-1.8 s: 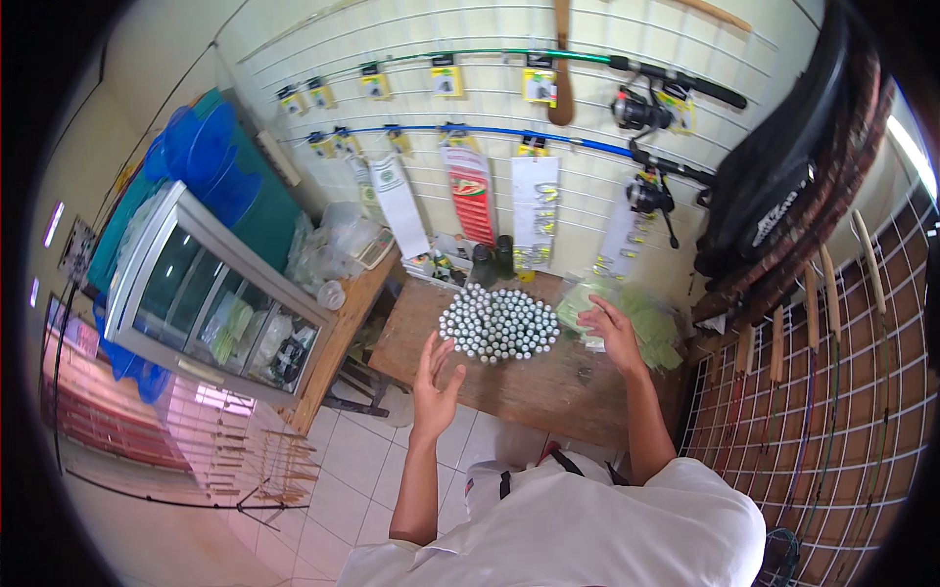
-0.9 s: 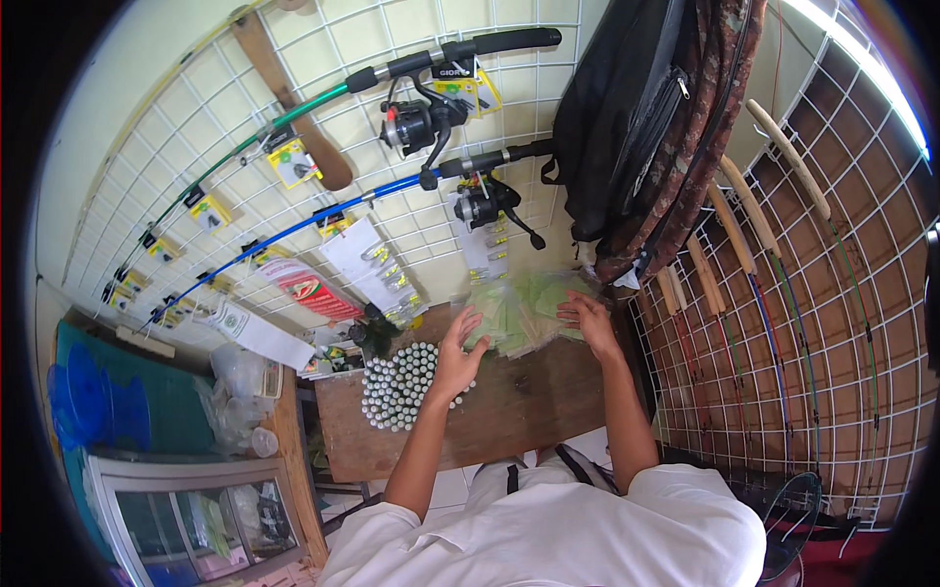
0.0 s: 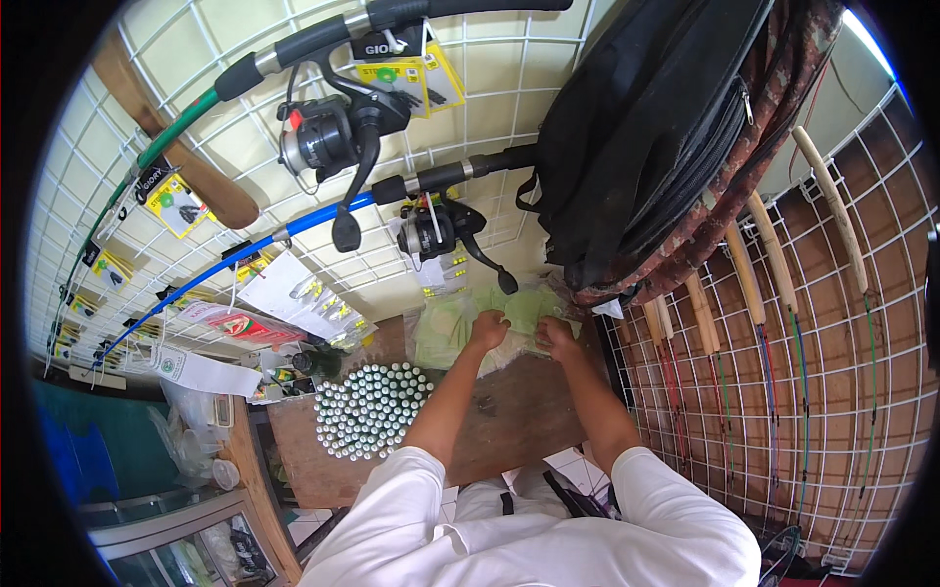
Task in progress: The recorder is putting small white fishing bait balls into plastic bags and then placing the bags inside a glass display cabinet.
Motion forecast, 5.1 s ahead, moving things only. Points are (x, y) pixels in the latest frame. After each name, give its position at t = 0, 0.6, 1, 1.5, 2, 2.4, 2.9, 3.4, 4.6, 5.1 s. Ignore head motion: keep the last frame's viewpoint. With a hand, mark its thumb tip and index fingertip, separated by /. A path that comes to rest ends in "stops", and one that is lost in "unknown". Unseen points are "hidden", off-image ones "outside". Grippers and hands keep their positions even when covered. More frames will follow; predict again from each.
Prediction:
clear plastic bag with green contents: (524, 314) (511, 329) (489, 354) (456, 374) (408, 426) (366, 465) (302, 552) outside outside outside
aluminium-framed glass cabinet door: (191, 558) (191, 558) (191, 558) (191, 558) (191, 558) (191, 558) (191, 558) (191, 558) (185, 551) (160, 485)
left hand: (505, 326)/(499, 318) (504, 341)/(493, 341) (495, 369)/(494, 358) (473, 392)/(467, 380) (420, 432)/(422, 425) (389, 475)/(389, 464) (311, 551)/(309, 534) outside outside outside
right hand: (536, 318)/(534, 320) (518, 334)/(517, 332) (505, 359)/(496, 351) (469, 379)/(460, 371) (399, 405)/(395, 403) (331, 438)/(331, 432) (266, 545)/(266, 537) outside outside/(255, 584) (220, 488)/(205, 480)

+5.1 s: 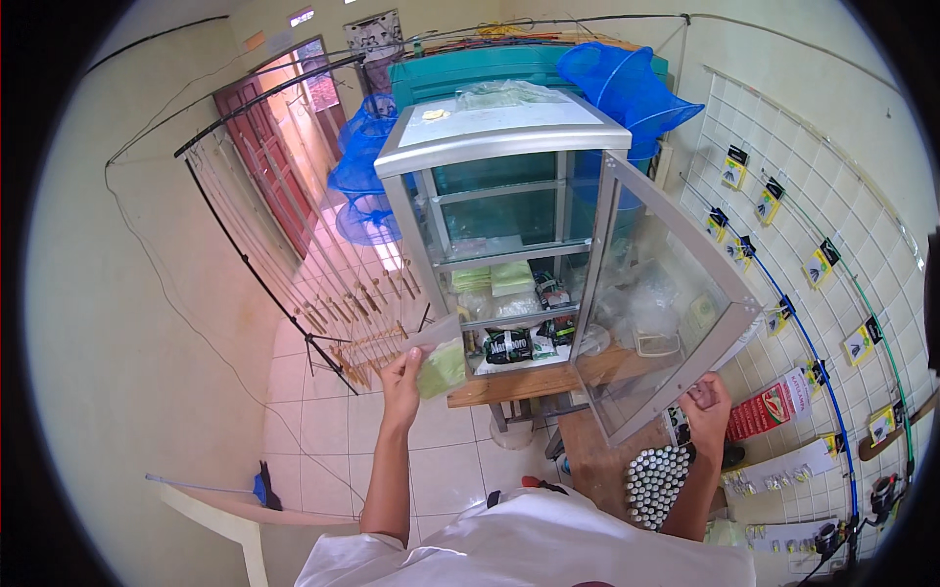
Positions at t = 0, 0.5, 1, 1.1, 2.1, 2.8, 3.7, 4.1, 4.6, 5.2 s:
clear plastic bag with green contents: (438, 358) (433, 382) (450, 423) (461, 427) (507, 341) (511, 271) (511, 279) (511, 269) stops
left hand: (416, 350)/(431, 351) (416, 374)/(433, 372) (449, 433)/(449, 415) (456, 440)/(454, 420) (501, 363)/(503, 353) (498, 304)/(499, 307) (505, 301)/(494, 295) (498, 308)/(489, 300) (508, 347)/(503, 332) (555, 421)/(551, 396)
right hand: (679, 397)/(691, 385) (699, 393)/(709, 394) (457, 455)/(463, 434) (453, 454)/(460, 434) (521, 305)/(515, 302) (519, 245)/(521, 243) (506, 267)/(510, 250) (519, 251)/(519, 242) (545, 297)/(550, 279) (698, 402)/(706, 386)

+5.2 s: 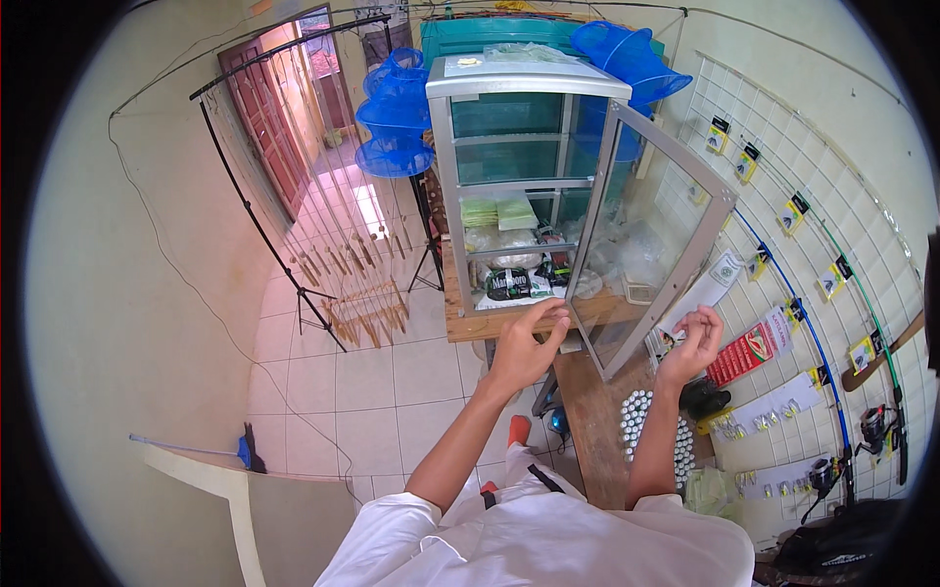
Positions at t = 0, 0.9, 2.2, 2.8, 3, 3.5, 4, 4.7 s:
aluminium-framed glass cabinet door: (646, 242) (582, 231) (528, 196) (520, 204) stops
left hand: (565, 322)/(559, 301) (545, 308)/(544, 298) (458, 241)/(453, 235) (466, 331)/(456, 305) (490, 340)/(483, 310) (594, 375)/(597, 340) (702, 453)/(717, 425) (726, 502)/(741, 484)
right hand: (690, 314)/(696, 300) (585, 304)/(577, 287) (476, 248)/(474, 230) (538, 335)/(538, 324) (580, 357)/(580, 345) (684, 426)/(681, 413) (750, 493)/(748, 482) (740, 543)/(736, 536)

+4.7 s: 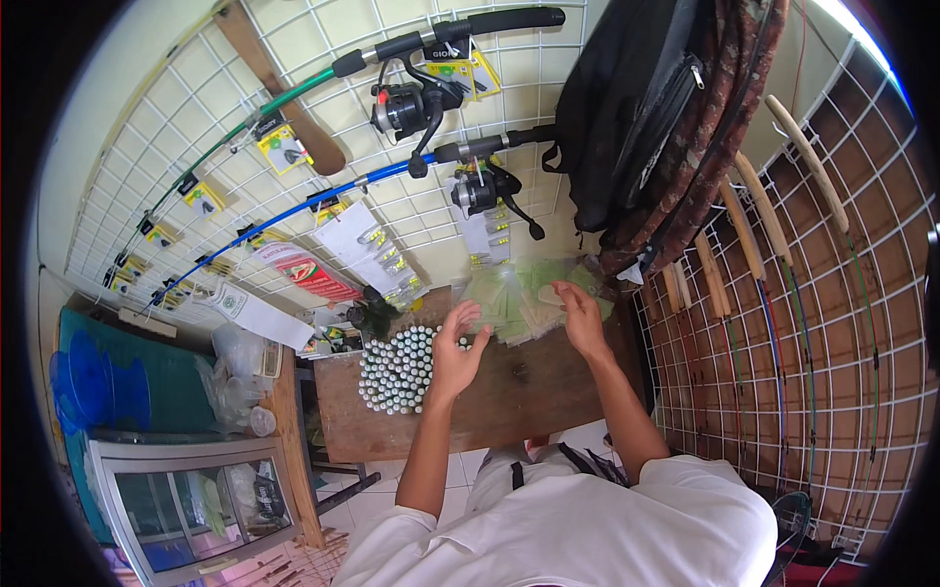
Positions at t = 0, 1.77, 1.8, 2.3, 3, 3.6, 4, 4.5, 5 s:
clear plastic bag with cream contents: (548, 295) (547, 310) (546, 310) (510, 332) (472, 377) (399, 453) (344, 507) (324, 568) (307, 584)
left hand: (486, 329)/(470, 302) (539, 323)/(526, 308) (539, 324)/(526, 311) (518, 353)/(510, 339) (490, 403)/(475, 385) (433, 467)/(421, 451) (376, 507)/(375, 498) (325, 569)/(328, 550) outside/(307, 573)
right hand: (562, 288)/(554, 284) (555, 317)/(557, 317) (553, 318)/(555, 318) (528, 357)/(529, 351) (491, 388)/(489, 383) (378, 417)/(379, 414) (315, 480)/(316, 477) (295, 548)/(297, 546) (233, 550)/(224, 539)

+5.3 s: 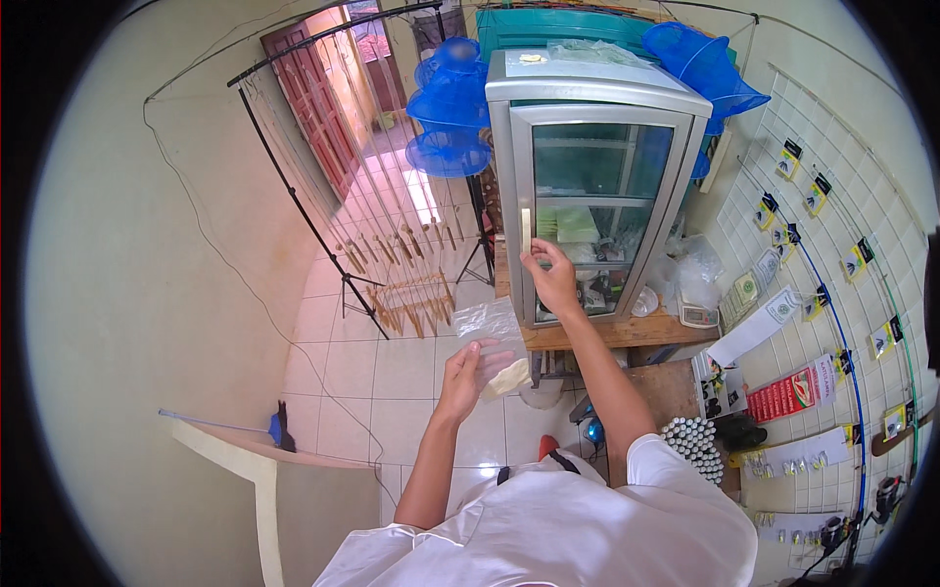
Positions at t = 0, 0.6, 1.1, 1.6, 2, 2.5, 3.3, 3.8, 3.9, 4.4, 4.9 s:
clear plastic bag with cream contents: (492, 349) (489, 358) (519, 361) (530, 352) (538, 320) (554, 286) (578, 221) (568, 221) (572, 220) (565, 214) (575, 224)
aluminium-framed glass cabinet door: (595, 214) (643, 262) (707, 274) (721, 262) stops
left hand: (472, 343)/(497, 344) (470, 353)/(494, 354) (497, 355)/(522, 358) (520, 357)/(532, 349) (547, 351)/(536, 323) (551, 315)/(534, 281) (560, 245)/(559, 246) (556, 240)/(556, 249) (557, 240)/(555, 250) (557, 243)/(550, 257) (564, 262)/(561, 255)
right hand: (522, 256)/(529, 244) (616, 346)/(623, 337) (715, 357)/(719, 354) (599, 379)/(599, 365) (526, 342)/(537, 330) (574, 272)/(567, 277) (589, 190)/(587, 195) (575, 200)/(578, 199) (579, 200)/(584, 196) (563, 216)/(561, 215) (592, 231)/(592, 232)

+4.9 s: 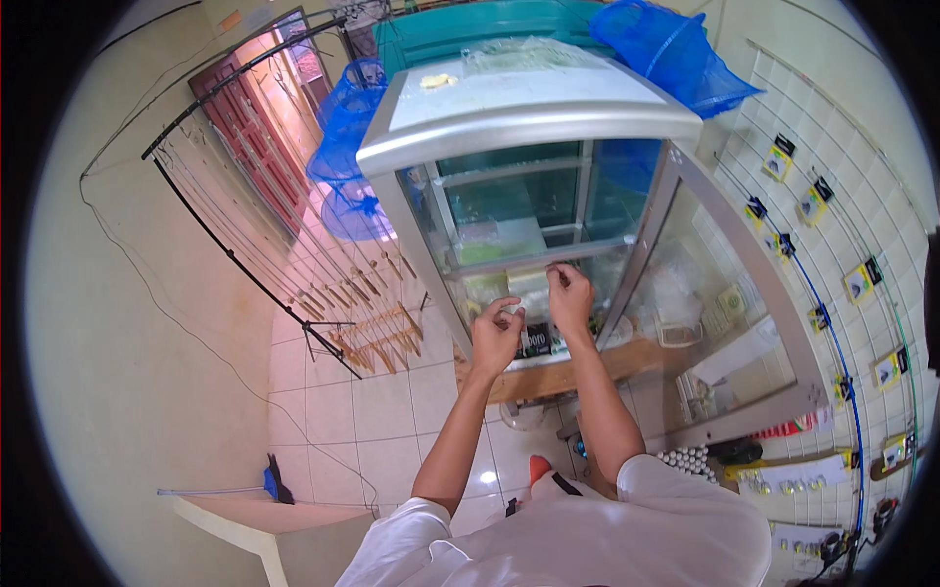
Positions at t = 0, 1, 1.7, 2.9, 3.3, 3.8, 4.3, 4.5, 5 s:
aluminium-framed glass cabinet door: (712, 311) (692, 318) (594, 299) (526, 254) stops
left hand: (521, 314)/(517, 304) (636, 478)/(648, 455) (534, 429)/(536, 410) (469, 367)/(466, 367) (518, 441)/(519, 433) (594, 505)/(604, 490) (682, 551)/(691, 541) (700, 562)/(708, 554) (715, 559)/(718, 553)
right hand: (551, 270)/(551, 269) (709, 421)/(713, 394) (581, 413)/(568, 404) (531, 377)/(521, 356) (639, 423)/(629, 408) (683, 529)/(680, 513) (706, 580)/(706, 567) (712, 586)/(711, 577) (708, 585)/(707, 580)

